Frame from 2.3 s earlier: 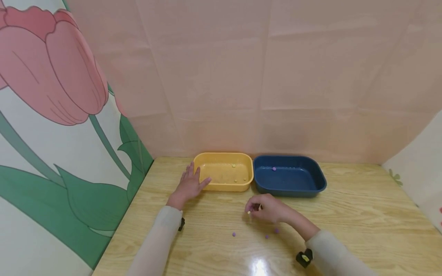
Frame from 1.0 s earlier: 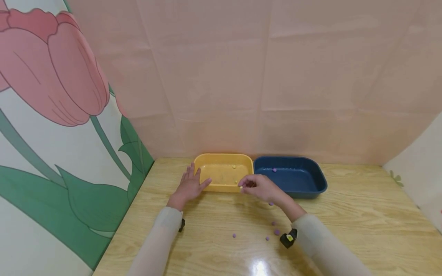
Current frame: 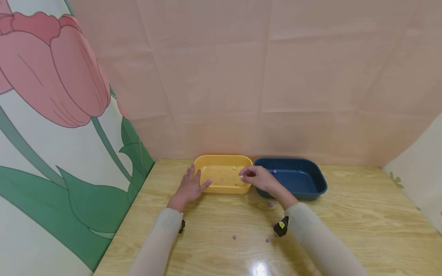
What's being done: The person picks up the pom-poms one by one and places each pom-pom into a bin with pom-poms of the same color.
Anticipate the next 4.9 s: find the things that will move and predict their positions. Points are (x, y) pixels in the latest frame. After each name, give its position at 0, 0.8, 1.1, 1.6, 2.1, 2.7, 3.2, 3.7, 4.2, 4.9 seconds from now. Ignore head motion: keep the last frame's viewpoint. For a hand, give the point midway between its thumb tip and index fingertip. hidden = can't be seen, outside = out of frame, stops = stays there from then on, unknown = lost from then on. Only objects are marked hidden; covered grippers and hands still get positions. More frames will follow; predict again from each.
right hand: (249, 178) (249, 170) (249, 168) (253, 165) (261, 165) (278, 166) (296, 169) (309, 172) unknown

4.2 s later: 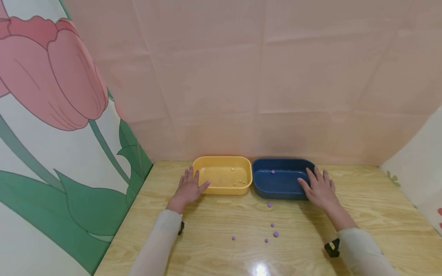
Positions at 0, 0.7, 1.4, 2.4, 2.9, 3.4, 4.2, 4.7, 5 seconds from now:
left hand: (211, 176) (210, 175) (220, 179) (239, 213) (239, 229) (242, 236) (243, 241) (244, 240) (246, 237)

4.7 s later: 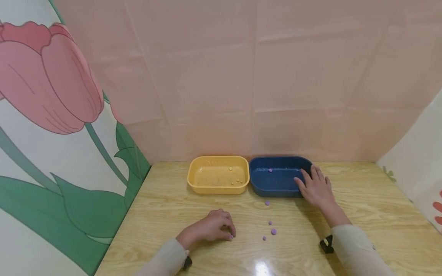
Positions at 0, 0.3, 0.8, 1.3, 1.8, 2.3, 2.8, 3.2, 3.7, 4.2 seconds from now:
small purple pom-pom: (232, 237) (234, 234) (241, 221) (249, 212) (260, 204) (264, 188) (269, 176) (267, 174) (266, 173) (272, 181)
left hand: (242, 239) (243, 235) (250, 222) (259, 213) (269, 205) (274, 190) (278, 178) (277, 174) (275, 173) (276, 177)

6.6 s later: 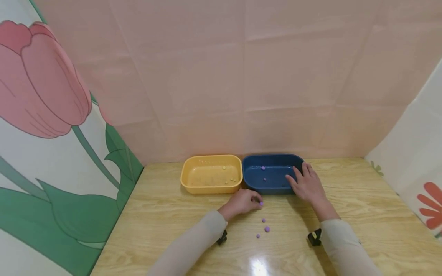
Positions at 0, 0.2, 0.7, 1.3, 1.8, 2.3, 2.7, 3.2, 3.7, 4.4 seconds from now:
large purple pom-pom: (261, 204) (261, 204) (263, 201) (261, 189) (260, 179) (259, 174) (257, 171) (289, 184) stops
left hand: (271, 206) (270, 207) (273, 204) (271, 191) (270, 181) (269, 175) (267, 171) (265, 169) (266, 173) (268, 188)

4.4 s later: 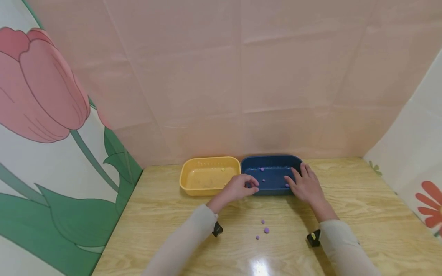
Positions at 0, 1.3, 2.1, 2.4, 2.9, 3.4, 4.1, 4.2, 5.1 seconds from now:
small purple pom-pom: (262, 222) (262, 222) (262, 222) (263, 222) (263, 222) (264, 220) (263, 203) (263, 201) (256, 182)
left hand: (267, 189) (272, 220) (274, 222) (275, 224) (274, 225) (273, 220) (273, 205) (272, 202) (266, 182)

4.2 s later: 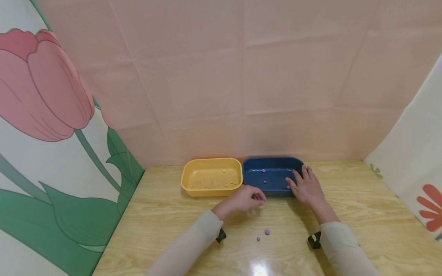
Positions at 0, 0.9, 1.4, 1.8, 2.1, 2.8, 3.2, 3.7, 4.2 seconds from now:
small purple pom-pom: (264, 202) (257, 183) (255, 179) (254, 177) (254, 175) hidden hidden (265, 189) (265, 189)
left hand: (273, 203) (267, 184) (265, 180) (264, 177) (264, 174) (266, 181) (273, 197) (275, 214) (279, 228)

